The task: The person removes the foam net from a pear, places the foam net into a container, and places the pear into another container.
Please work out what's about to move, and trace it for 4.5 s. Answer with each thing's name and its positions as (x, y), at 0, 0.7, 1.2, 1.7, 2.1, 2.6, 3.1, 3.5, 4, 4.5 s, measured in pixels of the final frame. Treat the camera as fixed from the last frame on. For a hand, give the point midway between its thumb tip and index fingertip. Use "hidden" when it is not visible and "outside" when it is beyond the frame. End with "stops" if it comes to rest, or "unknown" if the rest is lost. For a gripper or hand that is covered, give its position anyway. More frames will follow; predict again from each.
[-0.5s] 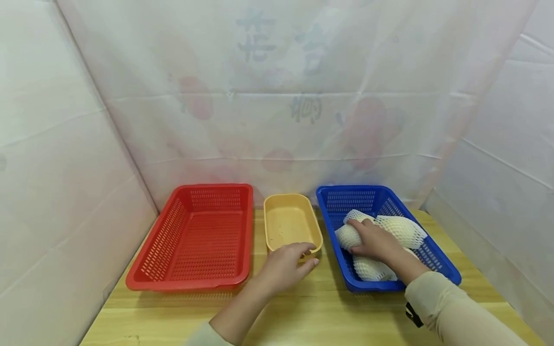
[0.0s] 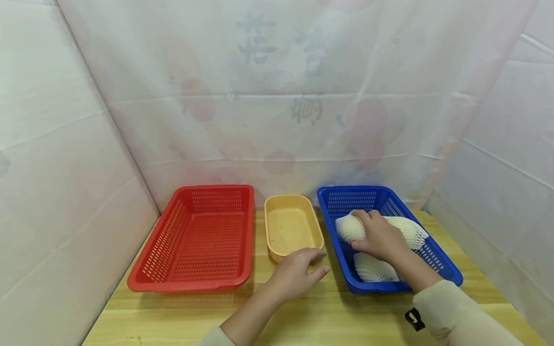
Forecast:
yellow pear: (351, 229) (337, 239) (318, 244) (296, 251) (291, 256) (291, 263) (293, 272) (293, 276) (292, 279) (293, 281)
white foam net: (350, 228) (334, 238) (315, 241) (295, 248) (290, 253) (291, 260) (294, 269) (293, 273) (293, 277) (294, 279)
left hand: (334, 265) (329, 250) (313, 238) (293, 238) (290, 246) (296, 256) (299, 265) (300, 271) (300, 274) (299, 276)
right hand: (358, 230) (343, 244) (322, 246) (300, 254) (293, 260) (294, 268) (300, 267) (298, 272) (297, 278) (296, 281)

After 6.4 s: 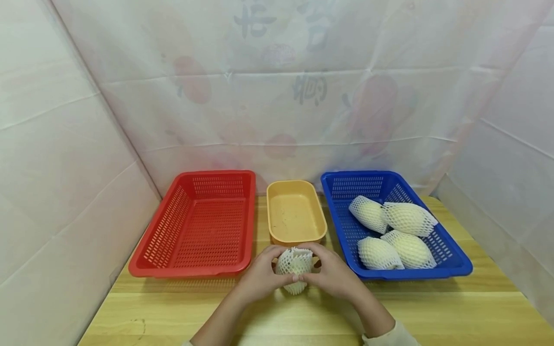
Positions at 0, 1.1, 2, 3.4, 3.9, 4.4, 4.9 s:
white foam net: (295, 267) (295, 266) (294, 266) (297, 262) (297, 259) (297, 255) (295, 253)
left hand: (301, 269) (300, 272) (300, 269) (298, 261) (299, 259) stops

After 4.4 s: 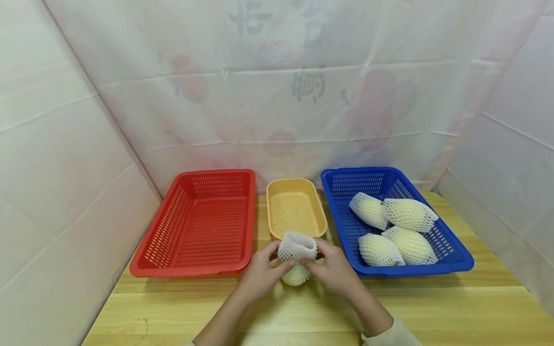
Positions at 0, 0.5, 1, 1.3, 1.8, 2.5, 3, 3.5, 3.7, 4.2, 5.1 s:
white foam net: (297, 253) (295, 251) (297, 242) (298, 231) (296, 222) (288, 214) (291, 209) (295, 208) (291, 207) (286, 210) (286, 218)
left hand: (298, 256) (297, 255) (296, 250) (294, 240) (292, 233) (292, 229) (291, 240) (302, 264) stops
right hand: (304, 256) (303, 254) (309, 245) (313, 239) (314, 237) (296, 237) (301, 227) (302, 222) (298, 222) stops

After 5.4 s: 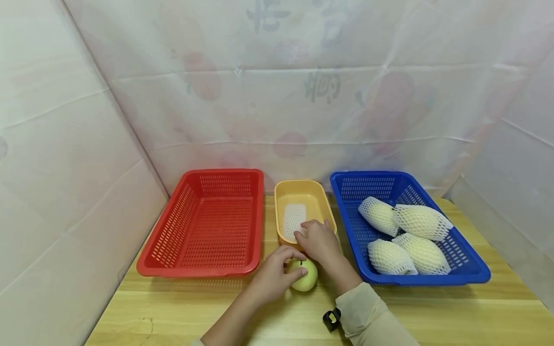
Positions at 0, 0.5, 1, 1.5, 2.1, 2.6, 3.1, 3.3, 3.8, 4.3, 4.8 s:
yellow pear: (303, 276) (303, 276) (304, 276) (303, 275) (302, 274) (305, 270) (303, 260) (302, 258) (298, 247) (296, 244) (292, 242)
left hand: (312, 268) (311, 268) (311, 264) (312, 268) (313, 272) (316, 267) (312, 257) (310, 254) (299, 241) (295, 240) (292, 239)
right hand: (301, 231) (299, 236) (299, 253) (300, 267) (302, 268) (305, 261) (304, 250) (304, 246) (302, 246) (300, 247) (298, 245)

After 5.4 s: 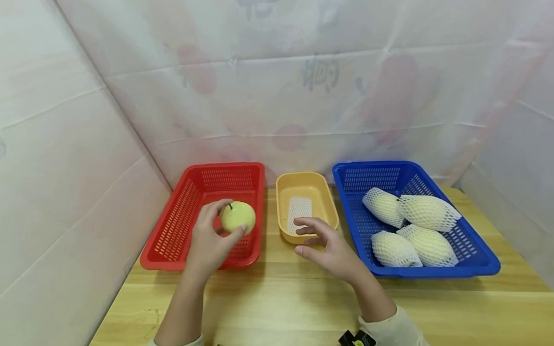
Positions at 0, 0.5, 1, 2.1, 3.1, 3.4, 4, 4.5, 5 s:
yellow pear: (238, 218) (233, 229) (238, 242) (236, 247) (234, 248) stops
pear wrapped in white foam net: (395, 250) (395, 250) (395, 250) (395, 250) (389, 248) (388, 248) (386, 248) (386, 243) (381, 219)
left hand: (243, 217) (238, 228) (243, 244) (241, 246) (240, 243) (241, 240) (254, 230) (283, 239) (294, 226)
right hand: (299, 237) (300, 237) (310, 231) (369, 213) (382, 244) (380, 247) (378, 249) (379, 241) (377, 216)

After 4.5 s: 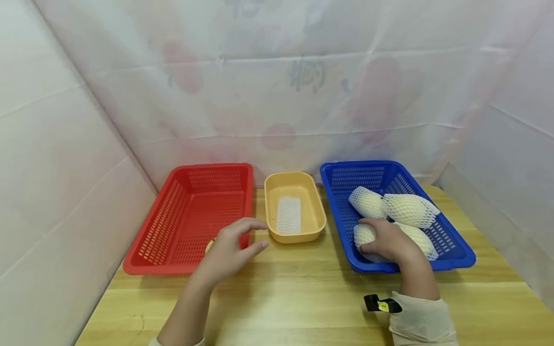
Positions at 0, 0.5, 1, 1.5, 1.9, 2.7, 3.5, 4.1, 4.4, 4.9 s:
pear wrapped in white foam net: (371, 239) (366, 216) (349, 210) (322, 222) (306, 230) (297, 234) stops
left hand: (272, 238) (283, 225) (288, 227) (293, 229) (294, 226) (297, 229) (293, 224) (292, 222) (300, 230) (299, 230)
right hand: (365, 237) (363, 214) (350, 207) (322, 221) (305, 229) (293, 237) (302, 227) stops

